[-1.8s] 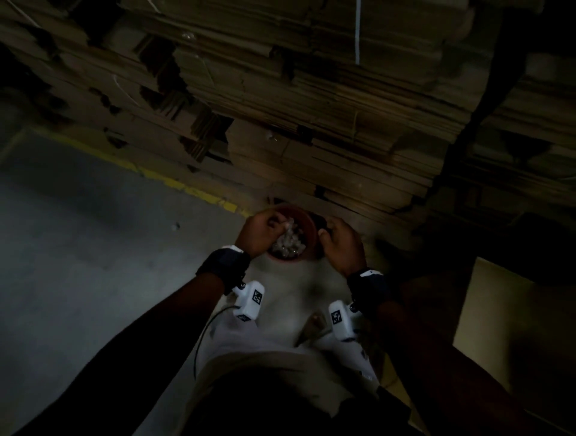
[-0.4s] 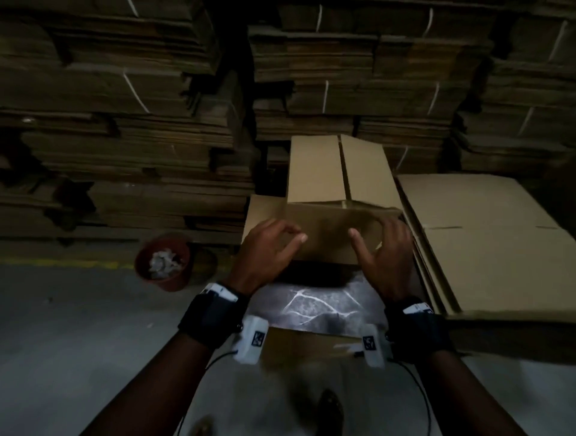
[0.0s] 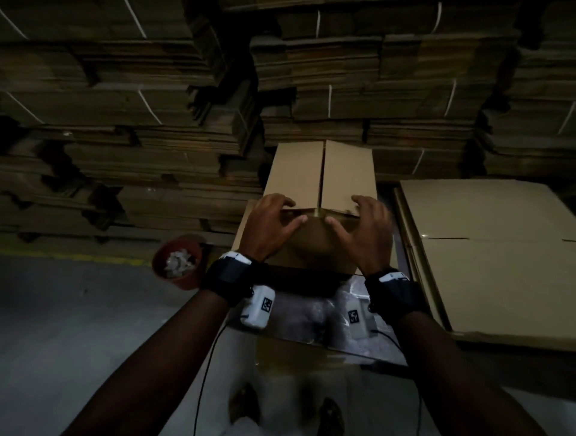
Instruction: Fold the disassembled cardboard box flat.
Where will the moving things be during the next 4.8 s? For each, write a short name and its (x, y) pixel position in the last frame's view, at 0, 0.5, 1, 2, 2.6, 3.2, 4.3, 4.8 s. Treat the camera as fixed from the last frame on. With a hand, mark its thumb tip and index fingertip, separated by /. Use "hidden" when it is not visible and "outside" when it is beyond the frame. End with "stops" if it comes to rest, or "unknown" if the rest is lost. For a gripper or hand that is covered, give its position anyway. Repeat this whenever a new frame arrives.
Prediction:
brown cardboard box: (320, 207) (323, 202) (323, 208) (327, 224) (321, 223) (324, 218) (337, 215) (344, 213)
left hand: (306, 218)/(294, 209) (253, 174)/(244, 162) (274, 199)/(256, 197) (316, 206)/(329, 204) (285, 165)/(300, 160) (256, 157)/(235, 168) (289, 237)/(258, 206) (291, 258)/(268, 240)
right hand: (330, 218)/(351, 200) (391, 179)/(428, 159) (361, 178)/(369, 168) (334, 228)/(333, 208) (324, 198)/(321, 195) (399, 176)/(393, 172) (301, 218)/(314, 208) (280, 207)/(288, 210)

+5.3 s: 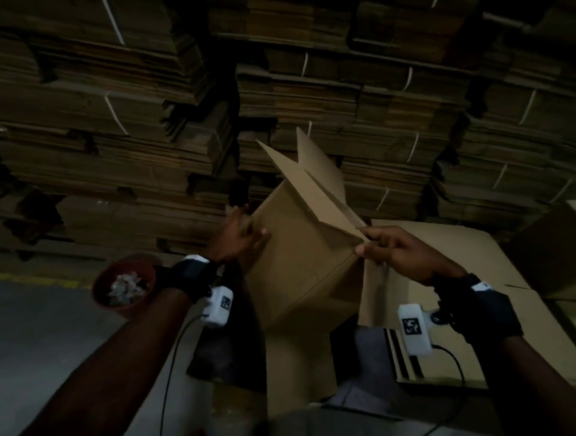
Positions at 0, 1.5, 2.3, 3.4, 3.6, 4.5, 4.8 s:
brown cardboard box: (304, 261) (275, 313) (275, 302) (469, 319) (450, 317) (444, 307) (441, 294)
left hand: (270, 226)/(248, 206) (203, 295)/(196, 277) (205, 276)/(205, 264) (442, 234)/(433, 222) (431, 235)/(414, 229) (426, 227)/(411, 220) (445, 254)/(440, 247)
right hand: (358, 248)/(342, 239) (300, 320)/(321, 307) (351, 324)/(359, 309) (563, 411)/outside (515, 390)/(533, 399) (493, 357)/(517, 385) (504, 349)/(528, 369)

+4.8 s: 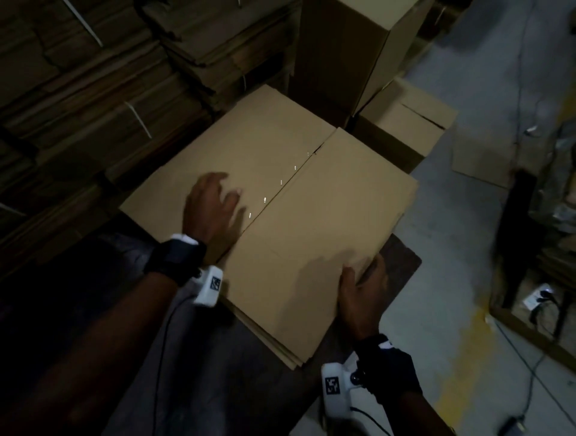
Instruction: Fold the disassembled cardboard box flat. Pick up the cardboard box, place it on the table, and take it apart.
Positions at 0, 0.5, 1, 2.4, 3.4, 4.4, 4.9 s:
brown cardboard box: (403, 124) (403, 124) (403, 124) (410, 119) (563, 258) outside outside
left hand: (237, 191)/(228, 180) (396, 287)/(391, 281) (530, 247)/(512, 247) (415, 133)/(386, 143) outside outside outside
right hand: (350, 262)/(376, 252) (451, 283)/(445, 274) (544, 246)/(542, 239) (436, 111)/(424, 92) (554, 227)/(520, 216) outside outside

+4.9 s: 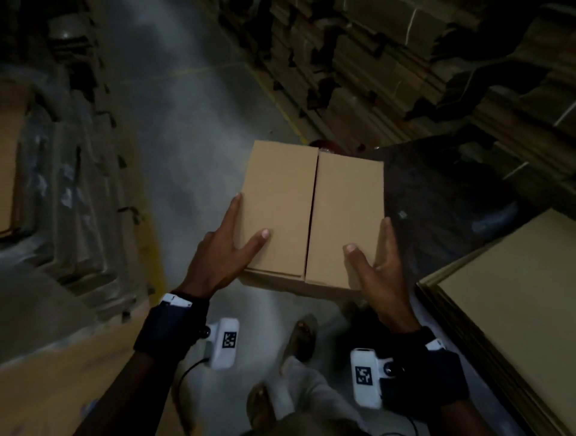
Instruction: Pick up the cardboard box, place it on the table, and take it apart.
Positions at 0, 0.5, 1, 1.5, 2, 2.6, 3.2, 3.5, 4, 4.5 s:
brown cardboard box: (311, 220) (371, 145) (412, 111) (425, 104) (431, 98) (428, 116) (437, 119) (434, 112) (433, 114) (437, 98)
left hand: (266, 230)/(235, 191) (346, 124)/(333, 101) (391, 91)/(389, 75) (404, 87)/(406, 76) (386, 61)/(378, 80) (401, 95)/(392, 89) (440, 84)/(445, 86) (439, 100)/(444, 112) (441, 98)/(447, 107) (451, 27)/(440, 51)
right hand: (350, 248)/(386, 220) (411, 149)/(437, 147) (423, 111)/(463, 120) (434, 107)/(465, 122) (487, 148)/(505, 163) (474, 125)/(492, 125) (427, 134)/(439, 134) (429, 124)/(435, 117) (442, 116)/(443, 112) (481, 99)/(475, 85)

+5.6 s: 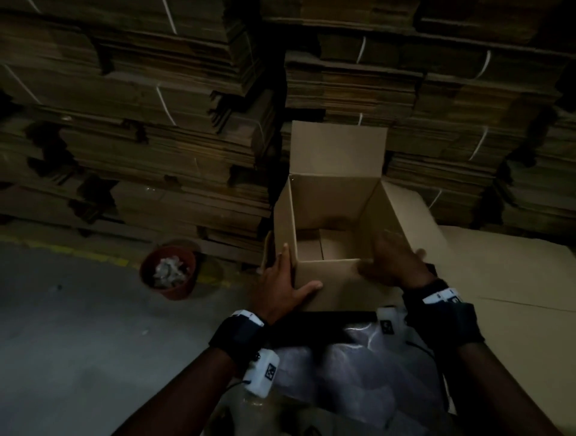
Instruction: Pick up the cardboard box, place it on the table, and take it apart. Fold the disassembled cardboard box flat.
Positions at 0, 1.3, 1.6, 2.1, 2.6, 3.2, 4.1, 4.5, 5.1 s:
brown cardboard box: (337, 229) (357, 236) (368, 235) (365, 229) (368, 244) (363, 251) (347, 265) stops
strip of clear packing tape: hidden (391, 229) (391, 229) (391, 229) (391, 229) (391, 229) (391, 229) (385, 242) (378, 210)
left hand: (322, 281)/(284, 243) (304, 274)/(281, 228) (306, 254)/(277, 211) (315, 255)/(286, 237) (317, 226)/(297, 196) (316, 197)/(301, 168) (365, 294)/(348, 269) (356, 280)/(348, 265) (363, 212)/(348, 197)
right hand: (354, 267)/(365, 235) (437, 245)/(424, 251) (438, 250)/(459, 233) (387, 292)/(395, 276) (421, 266)/(445, 249) (438, 227)/(440, 203) (388, 242)/(406, 228) stops

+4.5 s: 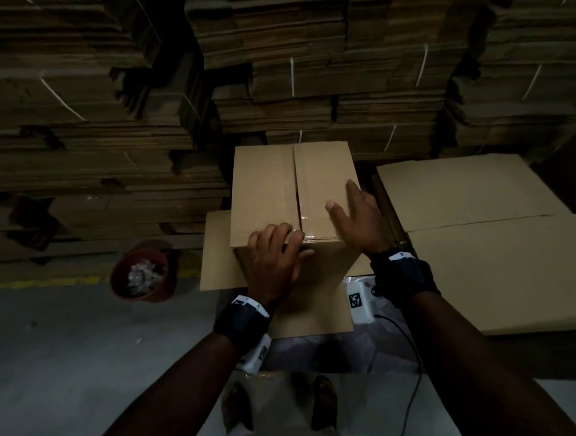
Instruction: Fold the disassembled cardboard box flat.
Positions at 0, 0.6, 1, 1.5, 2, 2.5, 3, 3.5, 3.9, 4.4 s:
strip of clear packing tape: (299, 211) (291, 175) (294, 181) (304, 162) (303, 161) (301, 140) (295, 123) (285, 113) (224, 147) (118, 240)
left hand: (307, 247)/(295, 234) (294, 175)/(279, 161) (294, 183)/(280, 178) (309, 165)/(305, 169) (305, 172)/(302, 154) (306, 147)/(294, 148) (293, 132)/(285, 135) (293, 127)/(287, 125) (251, 158)/(246, 147) (203, 232)/(209, 239)
right hand: (330, 200)/(350, 180) (330, 200)/(350, 179) (331, 200)/(351, 178) (330, 200)/(351, 179) (329, 200)/(350, 178) (331, 200)/(352, 179) (330, 199)/(351, 177) (328, 198)/(351, 177) (328, 198)/(349, 178) (283, 214)/(296, 196)

